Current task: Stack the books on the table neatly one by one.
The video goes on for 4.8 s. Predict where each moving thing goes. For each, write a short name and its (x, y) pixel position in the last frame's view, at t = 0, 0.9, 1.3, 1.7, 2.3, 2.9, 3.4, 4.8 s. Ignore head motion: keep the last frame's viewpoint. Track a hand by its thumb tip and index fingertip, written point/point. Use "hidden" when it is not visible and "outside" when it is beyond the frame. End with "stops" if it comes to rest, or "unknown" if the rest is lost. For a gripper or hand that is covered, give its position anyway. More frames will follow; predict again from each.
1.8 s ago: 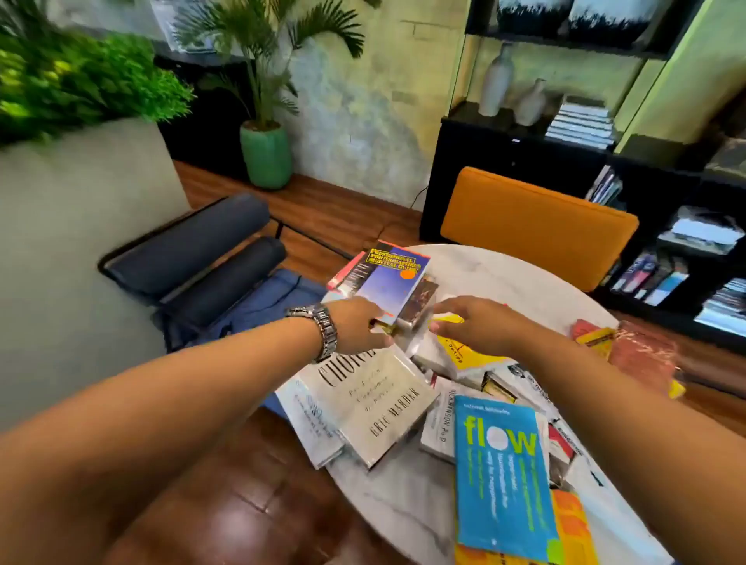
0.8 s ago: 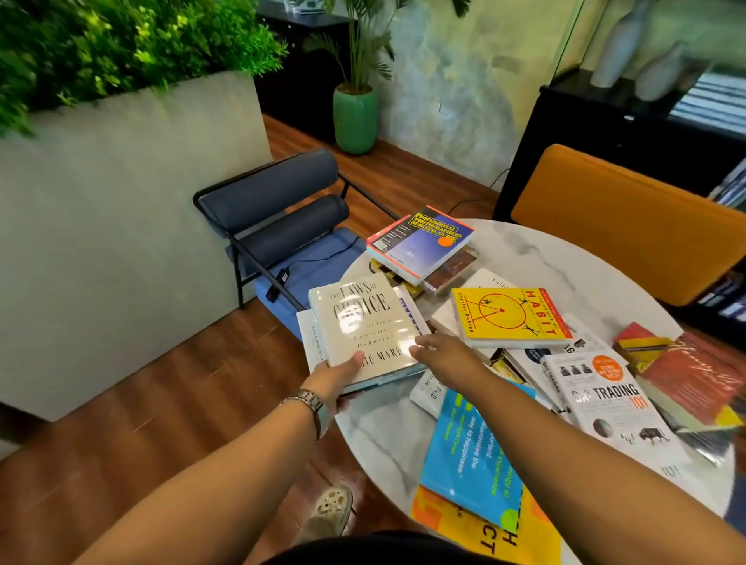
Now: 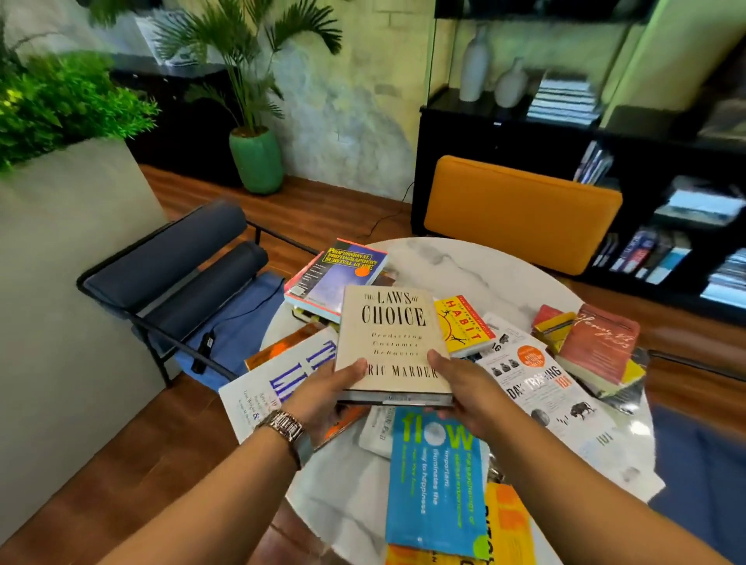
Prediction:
cream book 'The Laws of Choice': (392, 341) (454, 250) (455, 255) (453, 252) (440, 271) stops
white book 'Thin for Life': (283, 384) (283, 384) (283, 384) (283, 384) (283, 384) (312, 393) (324, 392) (378, 315)
left hand: (367, 370)/(374, 367) (428, 257)/(425, 268) (430, 264)/(422, 272) (429, 253)/(423, 252) (417, 287)/(417, 285) (304, 363)/(308, 362) (252, 380)/(255, 379) (314, 300)/(318, 328)
right hand: (428, 354)/(422, 367) (474, 266)/(470, 277) (476, 282)/(477, 289) (469, 277)/(482, 278) (453, 292)/(461, 287) (341, 377)/(348, 370) (286, 435)/(323, 411) (371, 330)/(377, 332)

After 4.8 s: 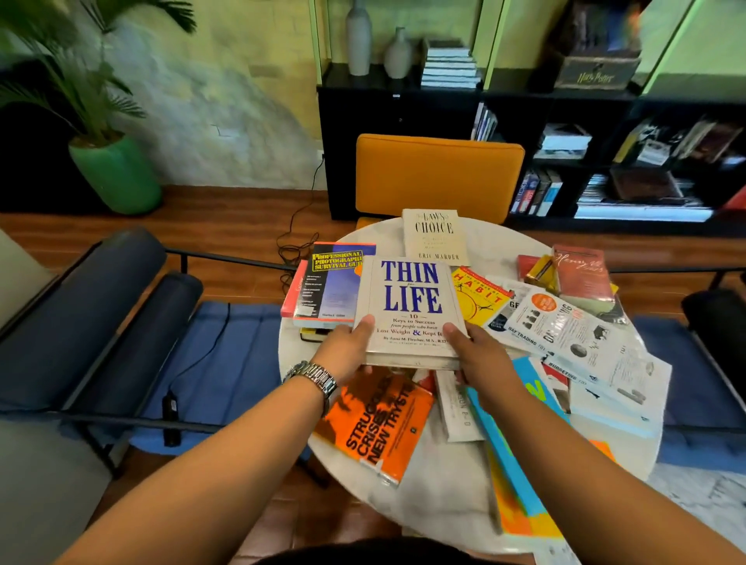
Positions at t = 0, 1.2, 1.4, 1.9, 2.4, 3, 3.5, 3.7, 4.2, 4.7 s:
white book 'Thin for Life': (408, 308) (432, 226) (435, 228) (435, 231) (437, 230) stops
orange book 'Struggles, Crises and New Trysts': (375, 419) (375, 419) (375, 419) (375, 419) (375, 419) (375, 419) (357, 377) (339, 403) (313, 433) (292, 447)
left hand: (371, 313)/(373, 342) (410, 239)/(407, 238) (405, 246)/(408, 246) (410, 254)/(412, 247) (426, 236)/(409, 235) (395, 260)/(389, 250) (312, 370)/(306, 362) (304, 416)/(293, 409) (318, 446)/(315, 451) (322, 480)/(308, 470)
right hand: (447, 324)/(442, 324) (462, 231)/(465, 234) (463, 244)/(465, 243) (463, 250)/(466, 248) (465, 246)/(471, 243) (419, 262)/(419, 251) (370, 357)/(373, 341) (357, 431)/(364, 376) (339, 450)/(341, 412) (344, 440)/(371, 421)

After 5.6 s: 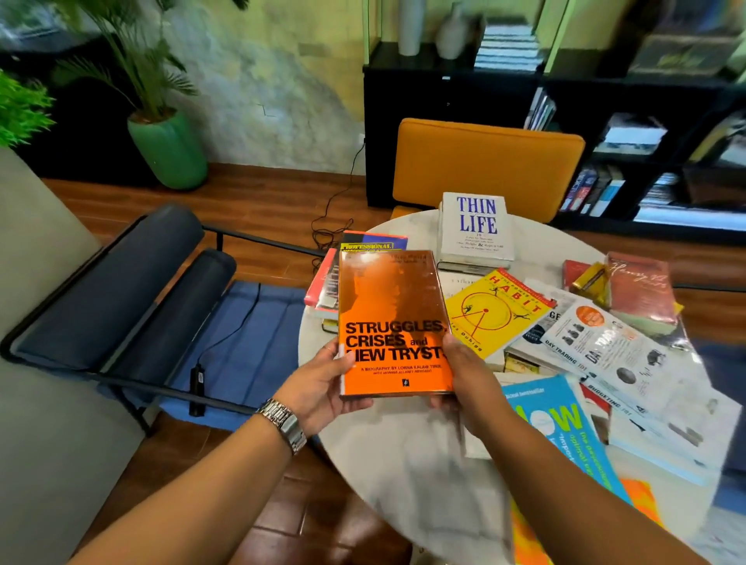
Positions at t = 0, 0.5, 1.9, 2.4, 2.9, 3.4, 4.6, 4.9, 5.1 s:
orange book 'Struggles, Crises and New Trysts': (393, 323) (479, 243) (480, 218) (482, 218) stops
blue book 'Professional Photographer's Survival Guide': (364, 247) (364, 247) (364, 247) (364, 247) (364, 247) (368, 274) (449, 210) (484, 205) (484, 200)
left hand: (356, 354)/(364, 338) (460, 254)/(461, 260) (447, 238)/(446, 230) (450, 238)/(445, 232) (428, 251)/(420, 237) (341, 298)/(334, 276) (418, 222)/(420, 233) (449, 227)/(454, 227) (441, 229)/(442, 223)
right hand: (447, 333)/(430, 356) (531, 245)/(519, 268) (508, 238)/(509, 250) (507, 242)/(511, 256) (479, 246)/(477, 244) (385, 293)/(394, 287) (475, 237)/(473, 237) (509, 227)/(507, 231) (511, 222)/(508, 227)

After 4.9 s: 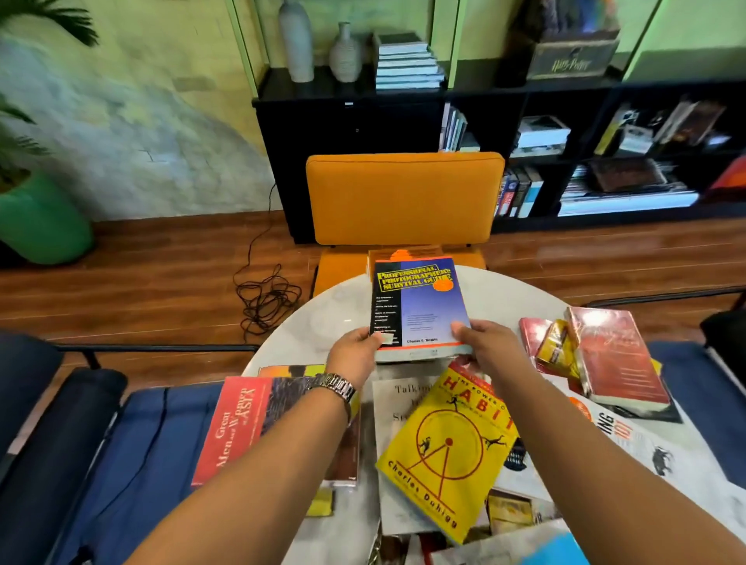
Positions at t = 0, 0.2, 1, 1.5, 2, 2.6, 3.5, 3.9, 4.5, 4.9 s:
blue book 'Professional Photographer's Survival Guide': (417, 304) (415, 290) (417, 285) (416, 287) (387, 288) stops
red and purple book 'Great Men and Women of Asia': (274, 429) (274, 429) (274, 429) (274, 429) (288, 425) (289, 409) (395, 331) (417, 283) stops
left hand: (379, 335)/(385, 332) (369, 332)/(370, 318) (383, 330)/(379, 313) (375, 350)/(369, 336) (280, 454)/(270, 422) (222, 424)/(226, 421) (351, 389)/(358, 362) (377, 315)/(370, 307) (379, 321)/(381, 305) (379, 322)/(379, 307)
right hand: (454, 324)/(452, 325) (454, 309)/(451, 312) (456, 317)/(463, 299) (448, 327)/(461, 306) (329, 441)/(330, 417) (292, 470)/(300, 422) (418, 343)/(415, 345) (444, 294)/(450, 305) (453, 305)/(457, 296) (455, 307)/(461, 297)

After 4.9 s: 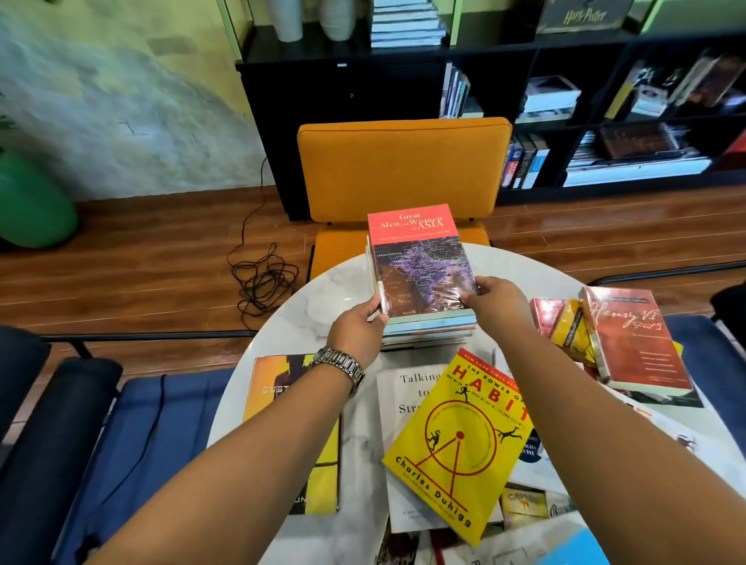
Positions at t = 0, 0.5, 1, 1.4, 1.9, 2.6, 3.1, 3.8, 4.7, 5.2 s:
yellow book with silhouette 'Dust Lands': (291, 431) (291, 431) (290, 433) (284, 453) (297, 363) (422, 249) (421, 250) (421, 251) (430, 305) (430, 305)
yellow book 'The Power of Habit': (459, 441) (459, 441) (459, 441) (459, 441) (459, 441) (459, 441) (459, 441) (459, 441) (467, 448) (486, 450)
left hand: (382, 310)/(381, 293) (331, 383)/(315, 362) (282, 471)/(238, 438) (272, 470)/(259, 478) (267, 392)/(277, 384) (385, 283)/(395, 281) (389, 289)/(397, 274) (400, 310)/(392, 311) (436, 462)/(411, 423) (466, 468)/(458, 462)
right hand: (464, 292)/(469, 280) (393, 345)/(401, 317) (288, 484)/(326, 441) (300, 476)/(315, 470) (339, 396)/(334, 405) (462, 247)/(461, 275) (458, 260)/(463, 276) (471, 280)/(465, 283) (500, 483)/(520, 463) (497, 487)/(493, 490)

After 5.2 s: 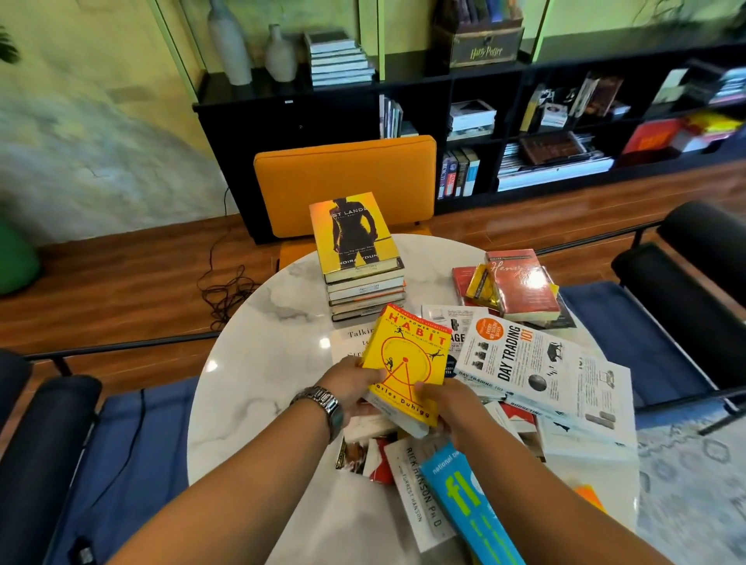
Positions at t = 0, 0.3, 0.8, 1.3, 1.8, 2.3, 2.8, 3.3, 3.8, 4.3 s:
yellow book 'The Power of Habit': (407, 362) (421, 323) (362, 238) (349, 225) stops
light blue book 'Flow': (472, 507) (472, 507) (472, 507) (472, 507) (472, 507) (472, 507) (472, 507) (526, 560) outside (485, 472)
left hand: (389, 372)/(385, 371) (398, 340)/(395, 331) (324, 258)/(327, 254) (320, 252)/(328, 236) (322, 253)/(318, 244) (342, 315)/(337, 300) (391, 425)/(385, 400) (485, 563)/(435, 473) outside/(492, 532) (422, 459)/(414, 423)
right hand: (416, 387)/(417, 394) (440, 345)/(428, 364) (389, 235)/(394, 260) (375, 226)/(385, 242) (380, 227)/(395, 218) (399, 311)/(409, 304) (457, 421)/(465, 411) (536, 520)/(555, 493) (558, 511)/(557, 493) (501, 419)/(491, 392)

